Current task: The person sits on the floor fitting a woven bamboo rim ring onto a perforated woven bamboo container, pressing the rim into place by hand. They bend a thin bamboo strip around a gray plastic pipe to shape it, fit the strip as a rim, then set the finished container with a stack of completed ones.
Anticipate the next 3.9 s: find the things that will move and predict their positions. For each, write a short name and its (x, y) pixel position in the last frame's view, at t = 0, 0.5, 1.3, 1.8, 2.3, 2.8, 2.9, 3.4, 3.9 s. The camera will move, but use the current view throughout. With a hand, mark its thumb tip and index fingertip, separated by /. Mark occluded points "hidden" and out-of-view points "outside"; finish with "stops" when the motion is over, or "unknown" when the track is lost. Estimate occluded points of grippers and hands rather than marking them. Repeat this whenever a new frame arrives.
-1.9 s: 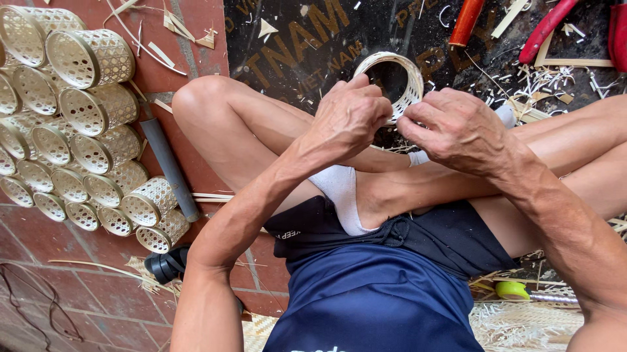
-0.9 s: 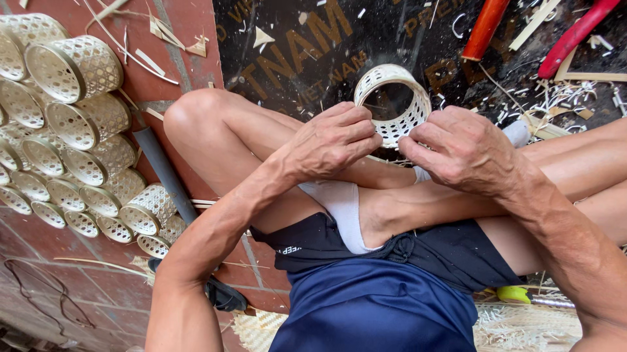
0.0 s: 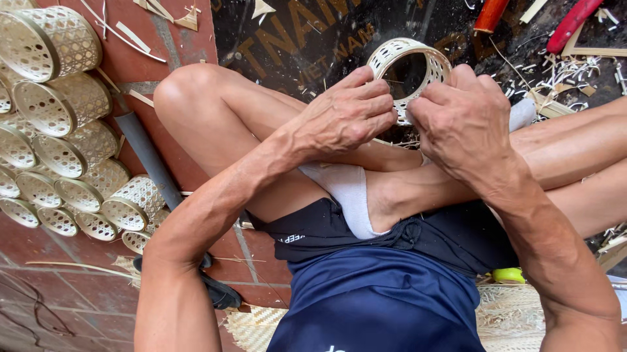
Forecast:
perforated woven bamboo container: (409, 78) (407, 83) (397, 96) (397, 92) (397, 90) (398, 101) (399, 100) (400, 97) (405, 95)
left hand: (381, 129)/(388, 118) (373, 128)/(387, 110) (377, 149)/(386, 133) (386, 144)/(388, 131) (386, 142)/(389, 127) (381, 154)/(385, 141) (381, 154)/(385, 142) (384, 149)/(390, 136) (393, 142)/(397, 130)
right hand: (416, 115)/(423, 119) (419, 133)/(426, 124) (428, 148)/(411, 121) (425, 144)/(418, 119) (424, 137)/(412, 113) (426, 151)/(421, 140) (419, 150)/(413, 140) (422, 147)/(411, 139) (444, 108)/(445, 81)

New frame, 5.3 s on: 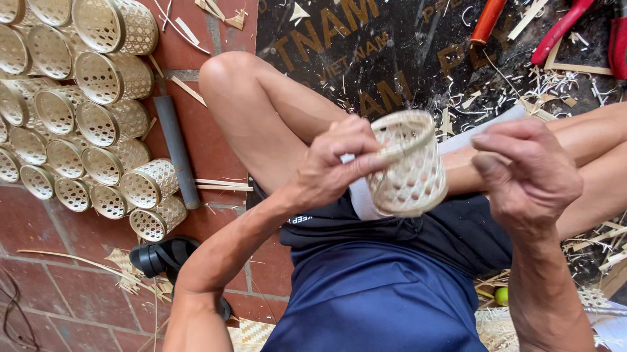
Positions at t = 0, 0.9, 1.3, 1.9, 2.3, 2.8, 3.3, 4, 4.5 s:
perforated woven bamboo container: (405, 163) (411, 274) (411, 282) (410, 282) (422, 284) (417, 280) (407, 274) (415, 120) (409, 99)
left hand: (386, 162)/(386, 163) (371, 343)/(385, 313) (362, 346)/(384, 319) (356, 343)/(388, 318) (384, 319)/(391, 301) (373, 312)/(377, 296) (359, 323)/(369, 307) (400, 110)/(402, 82) (392, 90)/(391, 71)
right hand: (472, 150)/(481, 131) (448, 342)/(428, 321) (444, 345)/(432, 330) outside outside/(423, 334) outside/(411, 325) (455, 344)/(435, 313) (436, 92)/(438, 77) (431, 79)/(429, 64)

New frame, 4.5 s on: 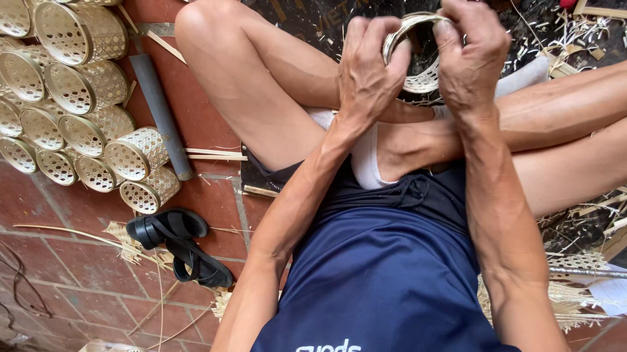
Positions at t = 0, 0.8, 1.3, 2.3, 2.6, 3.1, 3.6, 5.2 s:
perforated woven bamboo container: (415, 53) (414, 66) (410, 80) (417, 75) (428, 57) (408, 59) (410, 42) (396, 53)
left hand: (397, 43)/(396, 19) (411, 39)/(412, 24) (394, 94)/(393, 74) (392, 91)/(386, 54) (418, 88)/(404, 44) (393, 66)/(371, 26) (405, 18)/(401, 4) outside
right hand: (441, 28)/(440, 9) (423, 39)/(418, 22) (438, 94)/(443, 79) (440, 78)/(451, 62) (462, 61)/(455, 47) (446, 39)/(447, 39) (430, 2)/(435, 30) (425, 25)/(424, 12)

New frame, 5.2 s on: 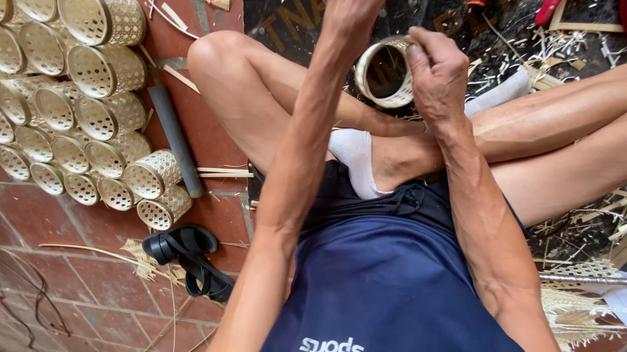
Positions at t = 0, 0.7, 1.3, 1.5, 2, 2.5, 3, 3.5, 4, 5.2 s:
perforated woven bamboo container: (388, 72) (412, 81) (404, 67) (409, 71) (412, 72) (413, 71) (412, 67) (407, 36) (401, 61) (397, 68)
left hand: outside/(381, 11) (376, 78)/(375, 57) (396, 43)/(399, 16) (404, 45)/(408, 23) (407, 46)/(413, 30) (411, 42)/(415, 29) (408, 40)/(411, 23) outside/(391, 4) (379, 47)/(377, 28) (379, 36)/(383, 21)
right hand: (413, 46)/(411, 34) (441, 62)/(437, 48) (427, 48)/(431, 40) (414, 47)/(418, 29) (412, 46)/(413, 30) (415, 44)/(416, 27) (426, 40)/(429, 18) (455, 17)/(441, 16) (435, 51)/(435, 45) (436, 50)/(429, 41)

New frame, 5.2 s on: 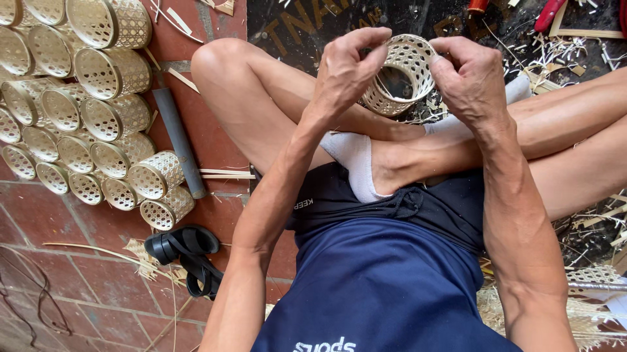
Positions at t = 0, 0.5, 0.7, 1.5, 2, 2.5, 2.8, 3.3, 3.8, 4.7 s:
perforated woven bamboo container: (398, 74) (397, 62) (397, 57) (411, 75) (408, 65) (420, 71) stops
round woven bamboo disc: hidden hidden hidden hidden (443, 69) (421, 72) (421, 71) stops
left hand: (381, 43)/(385, 28) (370, 54)/(369, 43) (374, 49)/(375, 46) (382, 83)/(380, 67) (384, 74)/(383, 47) (384, 71)/(389, 49) (385, 72)/(391, 50) (406, 85)/(393, 46) (411, 73)/(392, 47) (411, 75)/(392, 48)
right hand: (437, 56)/(430, 47) (429, 47)/(424, 33) (427, 44)/(426, 26) unknown

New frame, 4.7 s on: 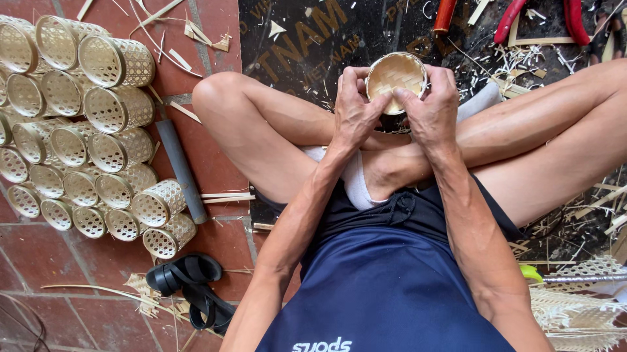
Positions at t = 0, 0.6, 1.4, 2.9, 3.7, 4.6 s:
perforated woven bamboo container: (396, 84) (394, 84) (386, 88) (379, 64) (399, 82) (406, 63)
round woven bamboo disc: (396, 85) (394, 85) hidden (381, 65) (403, 87) (409, 65)
left hand: (389, 92)/(369, 71) (370, 84)/(368, 61) (368, 124)/(359, 117) (362, 76)/(356, 55) outside outside
right hand: (397, 90)/(417, 69) (414, 77)/(414, 68) (405, 113)/(421, 107) (396, 70)/(400, 52) (440, 76)/(440, 68) (449, 55)/(448, 47)

